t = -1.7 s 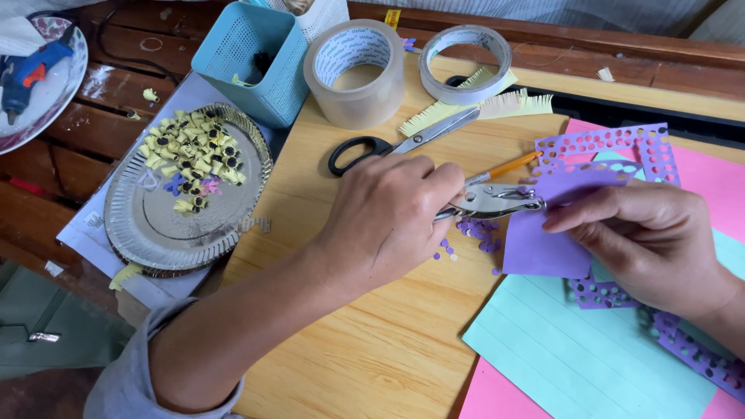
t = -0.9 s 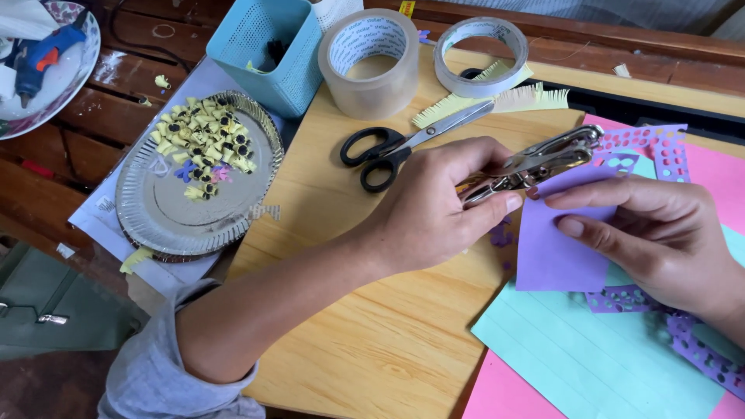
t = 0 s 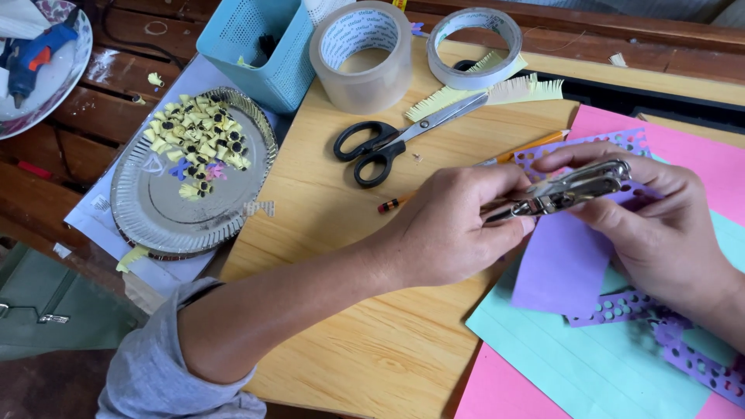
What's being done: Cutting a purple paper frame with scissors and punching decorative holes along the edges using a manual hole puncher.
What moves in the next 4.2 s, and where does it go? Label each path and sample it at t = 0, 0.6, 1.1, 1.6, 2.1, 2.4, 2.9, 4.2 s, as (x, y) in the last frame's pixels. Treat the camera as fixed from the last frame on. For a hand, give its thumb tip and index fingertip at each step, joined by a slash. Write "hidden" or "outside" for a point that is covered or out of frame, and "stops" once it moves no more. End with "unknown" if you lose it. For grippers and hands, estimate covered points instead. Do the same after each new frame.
metal hole puncher: (565, 192) (464, 169) (481, 192) (489, 204) (489, 204) (493, 192) (487, 196) (489, 197)
purple paper piece with punched edge: (568, 254) (565, 208) (552, 231) (550, 237) (548, 238) (539, 229) (538, 228) (545, 230)
left hand: (522, 217)/(519, 218) (438, 189)/(420, 177) (439, 206)/(436, 192) (435, 200)/(444, 194) (433, 210)/(435, 201) (444, 198)/(444, 189) (435, 198)/(437, 192) (437, 174)/(445, 182)
right hand: (567, 205)/(551, 177) (578, 188)/(603, 134) (560, 214)/(555, 210) (558, 217)/(564, 224) (554, 221)/(563, 226) (556, 218)/(557, 207) stops

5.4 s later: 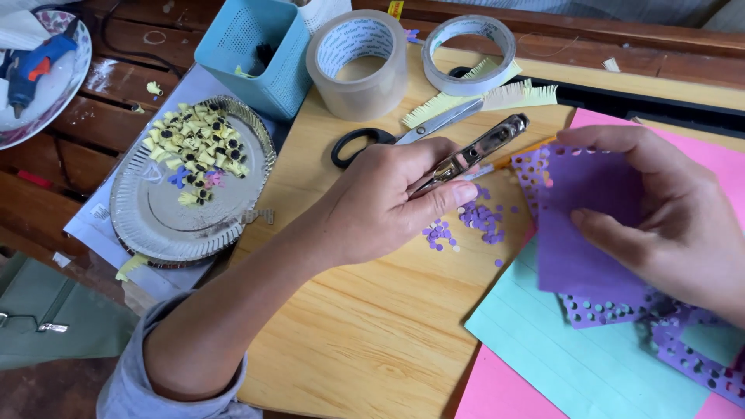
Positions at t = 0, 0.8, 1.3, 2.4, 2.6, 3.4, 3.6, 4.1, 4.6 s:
metal hole puncher: (471, 155) (482, 188) (472, 154) (489, 186) (496, 188) (504, 181) (513, 191) (517, 204) (536, 240)
purple paper piece with punched edge: (584, 221) (546, 262) stops
left hand: (471, 191)/(461, 191) (444, 144)/(479, 120) (489, 132)/(511, 119) (456, 139)/(507, 119) (457, 141)/(511, 122) (480, 144)/(517, 123) (510, 163)/(534, 136) (499, 173)/(533, 148) (535, 209)/(559, 184)
right hand: (577, 218)/(568, 146) (578, 204)/(569, 169) (574, 206)/(565, 161) (560, 242)/(521, 197) (554, 241)/(520, 199) (556, 243)/(525, 226) (555, 232)/(535, 214) (566, 256)/(534, 205) (555, 250)/(527, 224)

